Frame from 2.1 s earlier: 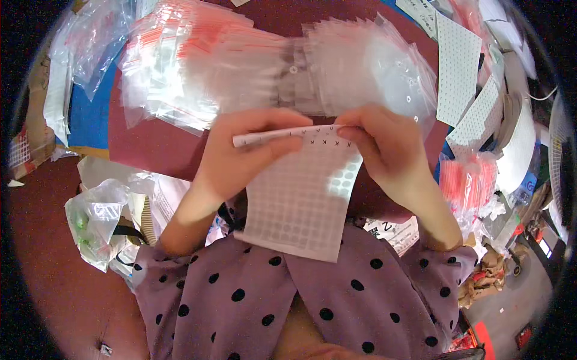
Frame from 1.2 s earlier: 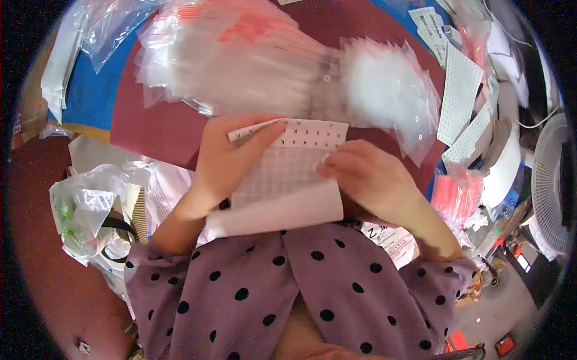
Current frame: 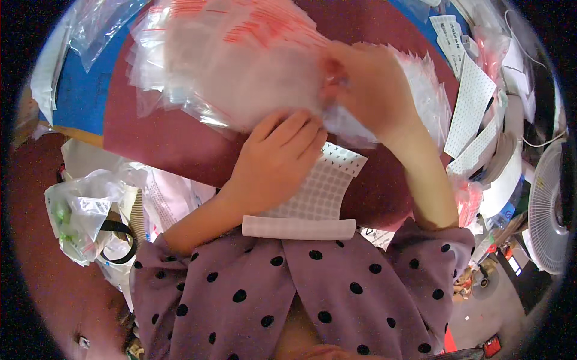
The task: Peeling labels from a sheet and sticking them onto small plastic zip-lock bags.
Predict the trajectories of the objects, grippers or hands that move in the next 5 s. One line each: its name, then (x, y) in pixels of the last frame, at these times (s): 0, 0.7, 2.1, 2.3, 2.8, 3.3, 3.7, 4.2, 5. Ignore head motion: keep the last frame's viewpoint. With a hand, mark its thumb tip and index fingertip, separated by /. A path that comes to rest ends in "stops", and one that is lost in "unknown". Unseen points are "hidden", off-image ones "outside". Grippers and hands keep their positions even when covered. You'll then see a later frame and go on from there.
white sheet of round labels: (313, 192) (313, 201) (308, 228) (313, 208) (310, 209) (322, 190) (318, 190) (317, 193) (337, 201)
left hand: (304, 158)/(322, 133) (309, 151)/(322, 144) (305, 150)/(313, 157) (296, 141)/(300, 143) (299, 137)/(303, 138) (312, 143)/(329, 117) (317, 145)/(322, 120) (315, 147)/(326, 125) (331, 170)/(343, 158)
right hand: (327, 93)/(332, 71) (340, 152)/(334, 141) (346, 194)/(335, 175) (386, 187)/(398, 170) (356, 190)/(363, 179) (327, 72)/(311, 37) (327, 74)/(321, 51) (356, 58)/(365, 43) (390, 125)/(384, 105)

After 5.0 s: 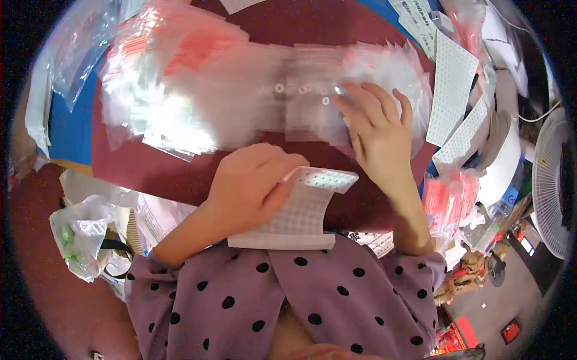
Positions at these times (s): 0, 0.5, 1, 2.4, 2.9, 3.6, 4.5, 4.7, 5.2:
white sheet of round labels: (298, 209) (300, 205) (303, 217) (316, 207) (333, 242) (313, 240) (292, 205) (290, 206) (284, 206)
pile of labelled zip-lock bags: (383, 85) (394, 81) (397, 86) (400, 84) (395, 84) stops
left hand: (288, 178)/(299, 164) (276, 175)/(288, 163) (279, 179)/(293, 170) (300, 163)/(307, 148) (308, 184)/(313, 181) (292, 172)/(307, 187) (268, 164)/(278, 141) (270, 163)/(278, 140) (270, 170)/(278, 152)
right hand: (355, 122)/(343, 101) (373, 125)/(366, 98) (363, 140)/(353, 113) (399, 119)/(409, 94) (327, 178)/(324, 165) (323, 207)/(309, 182) (299, 67)/(300, 45) (286, 88)/(284, 63) (298, 84)/(304, 72)

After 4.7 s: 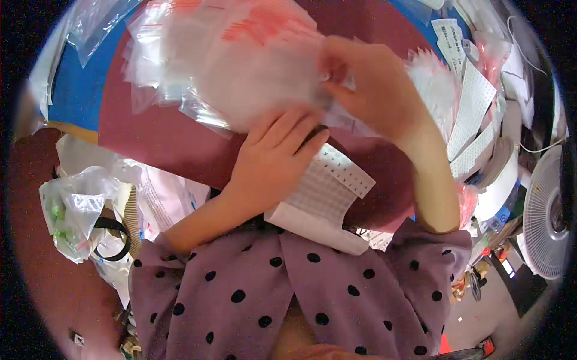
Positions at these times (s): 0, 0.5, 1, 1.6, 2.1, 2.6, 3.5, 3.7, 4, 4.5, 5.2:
white sheet of round labels: (320, 198) (317, 197) (328, 193) (317, 198) (323, 212) (333, 218) (332, 219) (326, 216) (317, 224) (318, 223) (309, 220)
left hand: (305, 153)/(317, 131) (306, 160)/(318, 143) (325, 149)/(329, 131) (307, 166)/(313, 153) (295, 153)/(290, 146) (326, 169)/(329, 163) (343, 171)/(352, 159) (334, 165)/(343, 153) (322, 167)/(331, 154) (318, 162)/(328, 150) (315, 165)/(322, 155)
right hand: (334, 82)/(338, 58) (343, 80)/(353, 71) (345, 83)/(347, 77) (345, 84)/(351, 65) (349, 175)/(357, 161) (378, 174)/(381, 170) (381, 172)/(387, 165) (386, 168)/(391, 158) (377, 174)/(379, 165) (374, 176)/(371, 160) (364, 179)/(360, 173)

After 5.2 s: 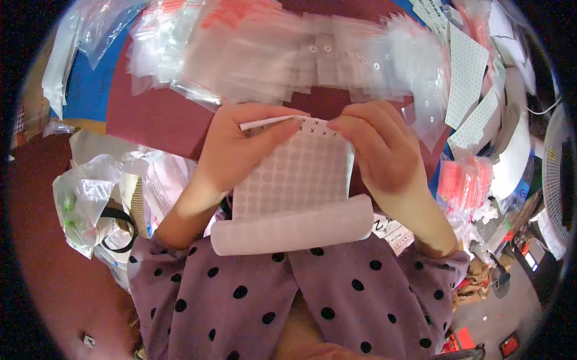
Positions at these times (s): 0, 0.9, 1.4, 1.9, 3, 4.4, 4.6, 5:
white sheet of round labels: (293, 184) (268, 171) (303, 159) (300, 155) (302, 159) (319, 153) (317, 147) (315, 145)
left hand: (294, 127)/(302, 118) (259, 115)/(271, 113) (289, 126)/(307, 96) (287, 128)/(303, 96) (283, 106)/(298, 111) (287, 122)/(297, 98) (286, 121)/(296, 98) (284, 124)/(301, 96)
right hand: (348, 136)/(338, 126) (337, 166)/(318, 148) (314, 49)/(302, 23) (324, 46)/(321, 22) (317, 108)/(306, 91) (302, 52)/(290, 31) (310, 42)/(302, 19) (302, 59)/(297, 35)

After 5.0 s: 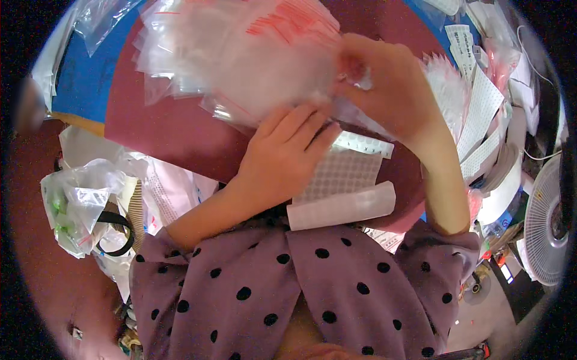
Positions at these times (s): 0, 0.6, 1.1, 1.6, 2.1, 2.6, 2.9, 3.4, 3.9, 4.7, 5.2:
white sheet of round labels: (343, 178) (345, 189) (336, 220) (331, 187) (330, 193) (335, 216) (345, 214) (346, 211) (341, 210) (324, 205) (317, 192)
left hand: (313, 150)/(336, 125) (322, 163)/(336, 144) (328, 174)/(331, 172) (313, 151)/(325, 133) (313, 157)/(316, 148) (328, 177)/(333, 163) (338, 182)/(341, 167) (321, 175)/(333, 156) (350, 176)/(356, 167) (336, 154)/(337, 148) (317, 147)/(331, 127)
right hand: (345, 86)/(348, 61) (363, 79)/(369, 62) (346, 169)/(347, 164) (350, 82)/(359, 65) (356, 102)/(364, 76) (353, 189)/(345, 168) (362, 187)/(369, 173) (388, 184)/(394, 180) (379, 178)/(391, 166) (373, 183)/(374, 173) (350, 93)/(352, 73)

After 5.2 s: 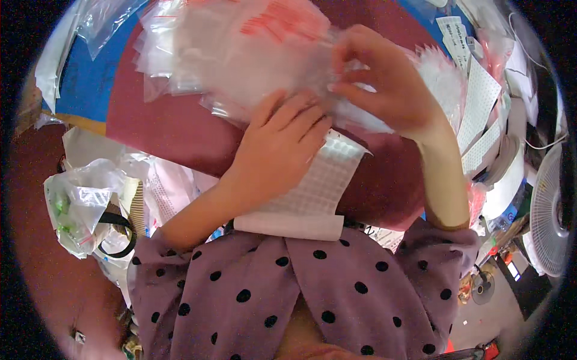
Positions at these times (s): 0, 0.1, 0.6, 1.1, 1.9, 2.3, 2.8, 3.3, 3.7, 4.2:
white sheet of round labels: (314, 186) (314, 186) (313, 184) (312, 180) (320, 199) (321, 203) (320, 194) (321, 186) (319, 183) (315, 186)
left hand: (312, 142)/(324, 120) (314, 143)/(331, 121) (310, 145)/(325, 120) (298, 140)/(303, 121) (309, 150)/(314, 138) (304, 142)/(321, 139) (308, 150)/(324, 130) (310, 150)/(321, 125) (298, 153)/(314, 129) (288, 156)/(303, 132)
right hand: (341, 85)/(341, 65) (326, 73)/(324, 56) (346, 61)/(343, 38) (318, 75)/(322, 62) (342, 146)/(329, 131) (339, 163)/(324, 140) (344, 98)/(349, 68) (350, 65)/(336, 35) (334, 69)/(331, 47) (318, 81)/(319, 60)

